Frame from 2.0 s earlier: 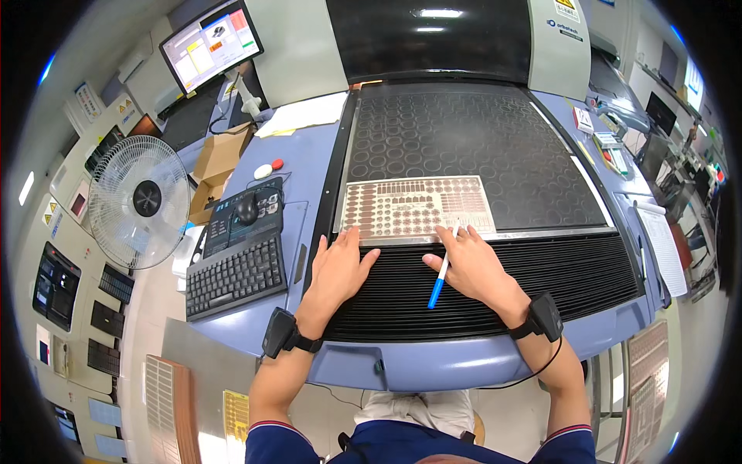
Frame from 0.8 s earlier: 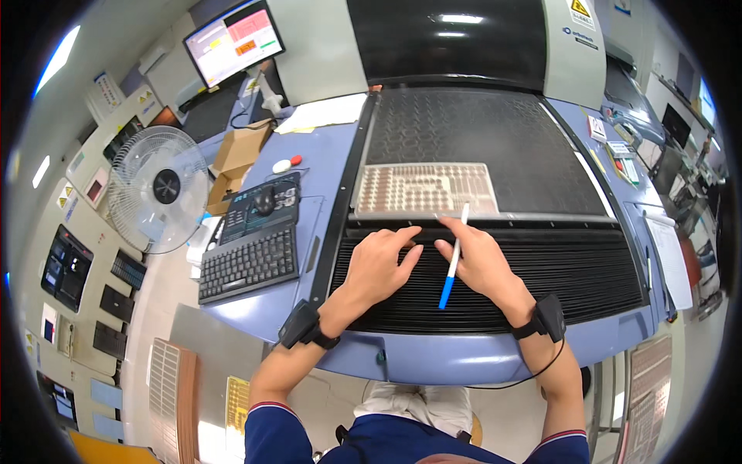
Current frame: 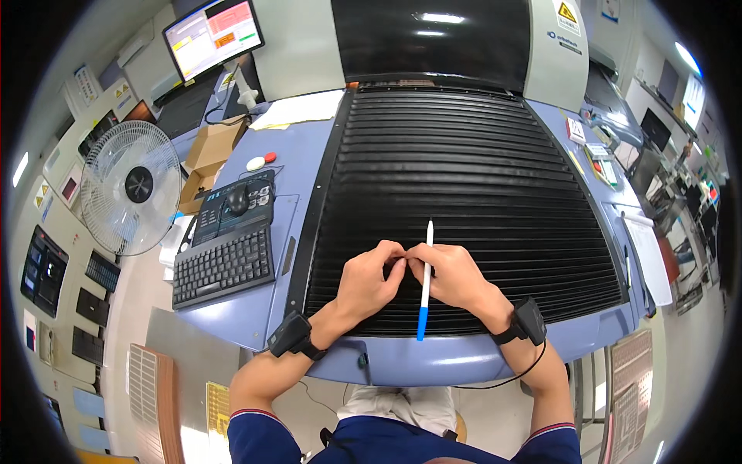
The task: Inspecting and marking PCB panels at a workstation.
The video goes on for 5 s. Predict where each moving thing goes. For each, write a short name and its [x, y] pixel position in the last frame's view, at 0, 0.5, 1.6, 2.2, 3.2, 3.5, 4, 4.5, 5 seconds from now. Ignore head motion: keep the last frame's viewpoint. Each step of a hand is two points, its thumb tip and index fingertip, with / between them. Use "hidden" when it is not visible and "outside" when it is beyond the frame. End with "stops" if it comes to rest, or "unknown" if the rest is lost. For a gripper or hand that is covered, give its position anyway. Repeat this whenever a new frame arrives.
copper-patterned PCB panel: [405, 187] [405, 187] [405, 187] [405, 187] [405, 187] [405, 187] [413, 206] [373, 240] [341, 345]
white marker with blue cap: [425, 281] [432, 280] [435, 283] [457, 277] [449, 255] [450, 247] [431, 249] [462, 286] [488, 328]
left hand: [400, 261]/[399, 250] [410, 259]/[406, 252] [407, 264]/[404, 251] [386, 260]/[380, 251] [362, 226]/[354, 226] [347, 226]/[340, 214] [342, 224]/[329, 204] [280, 270]/[279, 256] [250, 376]/[246, 361]
right hand: [414, 264]/[414, 259] [418, 261]/[416, 257] [420, 266]/[418, 260] [442, 262]/[438, 254] [437, 230]/[437, 219] [446, 226]/[444, 214] [422, 249]/[434, 225] [462, 268]/[471, 232] [448, 330]/[448, 328]

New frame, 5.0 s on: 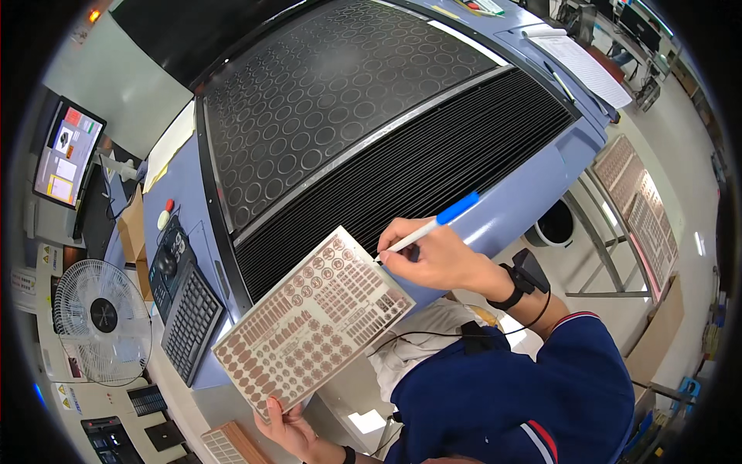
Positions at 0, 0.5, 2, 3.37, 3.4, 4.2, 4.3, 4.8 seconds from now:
copper-patterned PCB panel: [314, 324] [316, 323] [308, 439] hidden hidden [269, 425] stops
white marker with blue cap: [427, 229] [429, 247] [473, 220] [614, 221] [615, 214] [168, 260] [169, 270] [176, 272]
left hand: [267, 400]/[258, 389] [267, 406]/[255, 394] [351, 460]/[353, 463] [270, 400]/[263, 401] [261, 397]/[253, 398] [315, 217]/[304, 196] [310, 215]/[282, 184] [325, 229]/[311, 211]
right hand: [385, 257]/[385, 253] [389, 273]/[394, 268] [433, 226]/[433, 223] [603, 170]/[590, 155] [603, 164]/[590, 148] [166, 276]/[161, 245] [169, 287]/[161, 256] [178, 275]/[167, 264]

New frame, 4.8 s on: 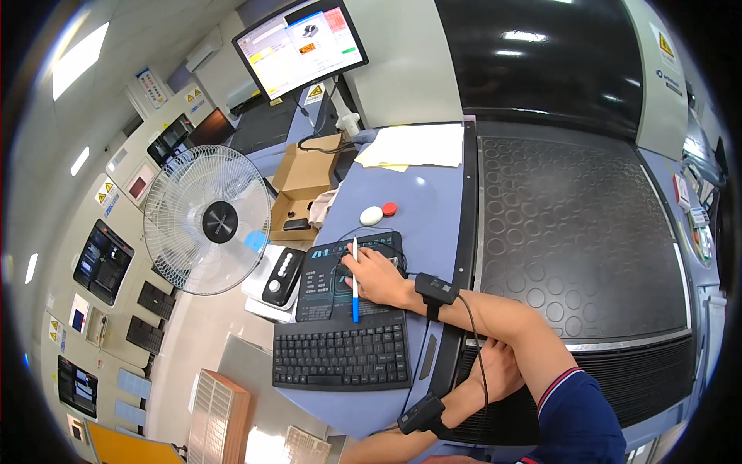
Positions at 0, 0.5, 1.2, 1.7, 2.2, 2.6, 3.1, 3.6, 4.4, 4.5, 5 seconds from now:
white marker with blue cap: [355, 281] [357, 282] [426, 308] [433, 308] stops
left hand: [522, 370]/[523, 347] [519, 371]/[520, 349] [537, 367]/[526, 335] [522, 364]/[533, 328] [527, 366]/[534, 332] [527, 364]/[535, 334] unknown
right hand: [350, 281]/[349, 263] [352, 282]/[350, 266] [440, 298]/[433, 285] [348, 281]/[352, 252] [359, 278]/[353, 261] stops

